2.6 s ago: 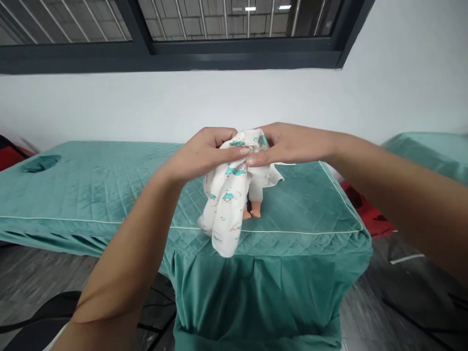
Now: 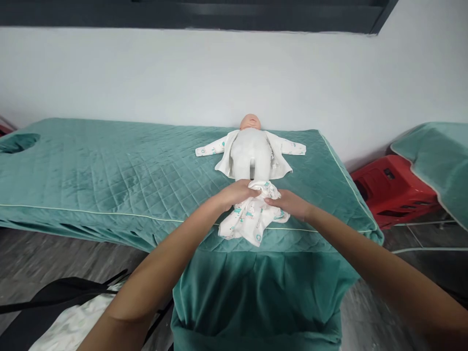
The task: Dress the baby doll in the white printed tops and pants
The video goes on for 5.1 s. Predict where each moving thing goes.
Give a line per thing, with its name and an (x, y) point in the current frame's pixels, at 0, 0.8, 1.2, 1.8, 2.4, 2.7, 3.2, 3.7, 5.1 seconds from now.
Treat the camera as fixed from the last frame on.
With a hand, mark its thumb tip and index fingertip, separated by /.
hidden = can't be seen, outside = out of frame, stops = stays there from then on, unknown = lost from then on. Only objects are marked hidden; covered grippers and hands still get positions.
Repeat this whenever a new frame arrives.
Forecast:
white printed baby pants: (252, 213) (258, 213) (257, 193) (251, 183) (246, 178) (242, 182) (245, 181) (242, 183) (255, 198)
left hand: (264, 192)/(264, 193) (274, 196)/(277, 192) (265, 173)/(264, 167) (252, 165)/(249, 161) (243, 167)/(243, 167) (239, 157)/(235, 162) (242, 165)/(242, 163) (239, 159)/(237, 162) (243, 187)/(248, 187)
right hand: (262, 201)/(262, 201) (276, 194)/(273, 193) (277, 177)/(277, 175) (268, 170)/(267, 160) (247, 157)/(253, 158) (238, 168)/(238, 165) (245, 159)/(249, 160) (241, 168)/(241, 170) (249, 178)/(242, 178)

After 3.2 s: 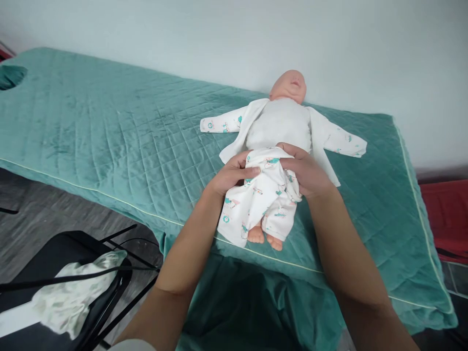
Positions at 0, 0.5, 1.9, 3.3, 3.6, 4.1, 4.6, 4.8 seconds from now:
white printed baby pants: (261, 195) (256, 194) (268, 211) (259, 210) (262, 219) (259, 215) (261, 205) (263, 199)
left hand: (263, 171)/(263, 161) (259, 158)/(255, 159) (257, 223)/(265, 220) (243, 215)/(238, 211) (245, 244)/(241, 227) (232, 213)/(231, 206) (237, 169)/(234, 173) (246, 159)/(243, 162)
right hand: (270, 162)/(276, 162) (259, 173)/(259, 176) (268, 185)/(258, 182) (270, 210)/(267, 202) (267, 211)/(268, 208) (268, 210)/(268, 207) (263, 197)/(259, 192) (266, 186)/(263, 184)

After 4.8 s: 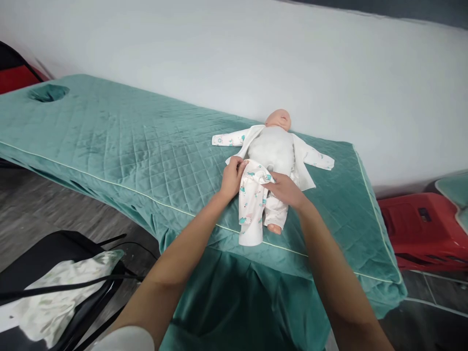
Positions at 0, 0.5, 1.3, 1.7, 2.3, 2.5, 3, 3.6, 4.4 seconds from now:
left hand: (247, 163)/(244, 166) (251, 158)/(249, 161) (247, 193)/(240, 199) (245, 191)/(239, 200) (243, 173)/(240, 180) (243, 172)/(240, 182) (228, 158)/(228, 159) (239, 157)/(238, 158) (214, 155)/(215, 148)
right hand: (261, 183)/(259, 183) (258, 181)/(259, 181) (259, 184)/(257, 184) (256, 192)/(259, 193) (262, 173)/(257, 172) (262, 176)/(261, 179) (280, 173)/(279, 175) (317, 168)/(318, 166) (299, 167)/(304, 169)

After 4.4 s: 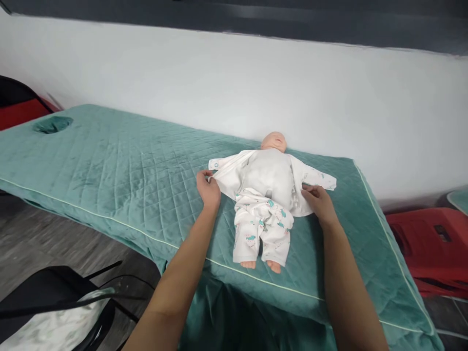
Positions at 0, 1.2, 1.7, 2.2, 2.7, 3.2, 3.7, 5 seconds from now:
white printed baby pants: (263, 225) (263, 225) (263, 225) (262, 224) (261, 225) (260, 226) (260, 229) (261, 235)
left hand: (211, 181)/(212, 174) (236, 187)/(240, 185) (235, 187)/(240, 184) (244, 187)/(242, 186) (245, 197)/(247, 191) (243, 200)/(248, 194) (241, 204)/(235, 202) (246, 218)/(244, 217)
right hand: (300, 191)/(306, 191) (314, 189)/(321, 187) (315, 198)/(322, 194) (290, 211)/(287, 209) (287, 214)/(287, 215) (285, 222)/(285, 220) (284, 222)/(285, 217) (283, 231)/(288, 225)

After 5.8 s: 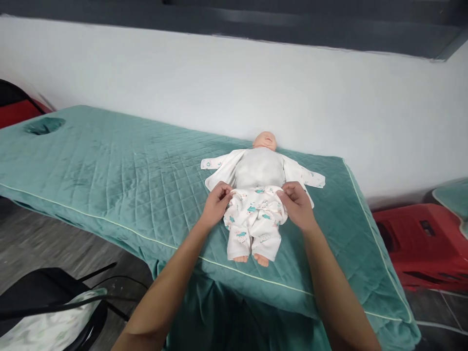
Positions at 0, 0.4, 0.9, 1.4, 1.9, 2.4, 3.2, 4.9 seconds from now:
left hand: (232, 192)/(232, 195) (237, 185)/(236, 193) (258, 198)/(254, 198) (247, 176)/(239, 177) (239, 183)/(238, 184) (237, 191)/(236, 187) (238, 189)/(239, 185) (239, 186)/(245, 186)
right hand: (279, 192)/(282, 193) (273, 186)/(276, 187) (272, 187)/(274, 188) (279, 183)/(282, 186) (280, 184)/(282, 187) (281, 193)/(280, 189) (280, 196)/(281, 191) (275, 189)/(271, 183)

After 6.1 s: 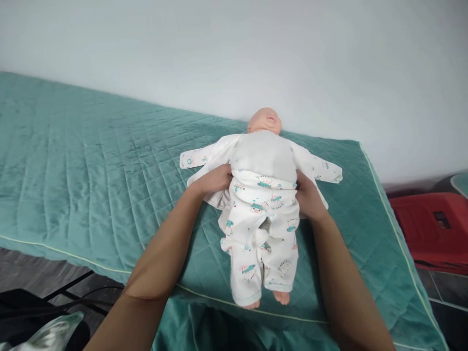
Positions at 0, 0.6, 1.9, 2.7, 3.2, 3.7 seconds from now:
left hand: (234, 183)/(250, 182) (229, 182)/(238, 184) (249, 157)/(241, 160) (236, 165)/(234, 166) (235, 170)/(229, 169) (236, 171)/(231, 169)
right hand: (279, 187)/(277, 175) (284, 186)/(281, 184) (280, 166)/(286, 173) (300, 166)/(306, 168) (289, 177)/(292, 175) (290, 179)/(291, 174)

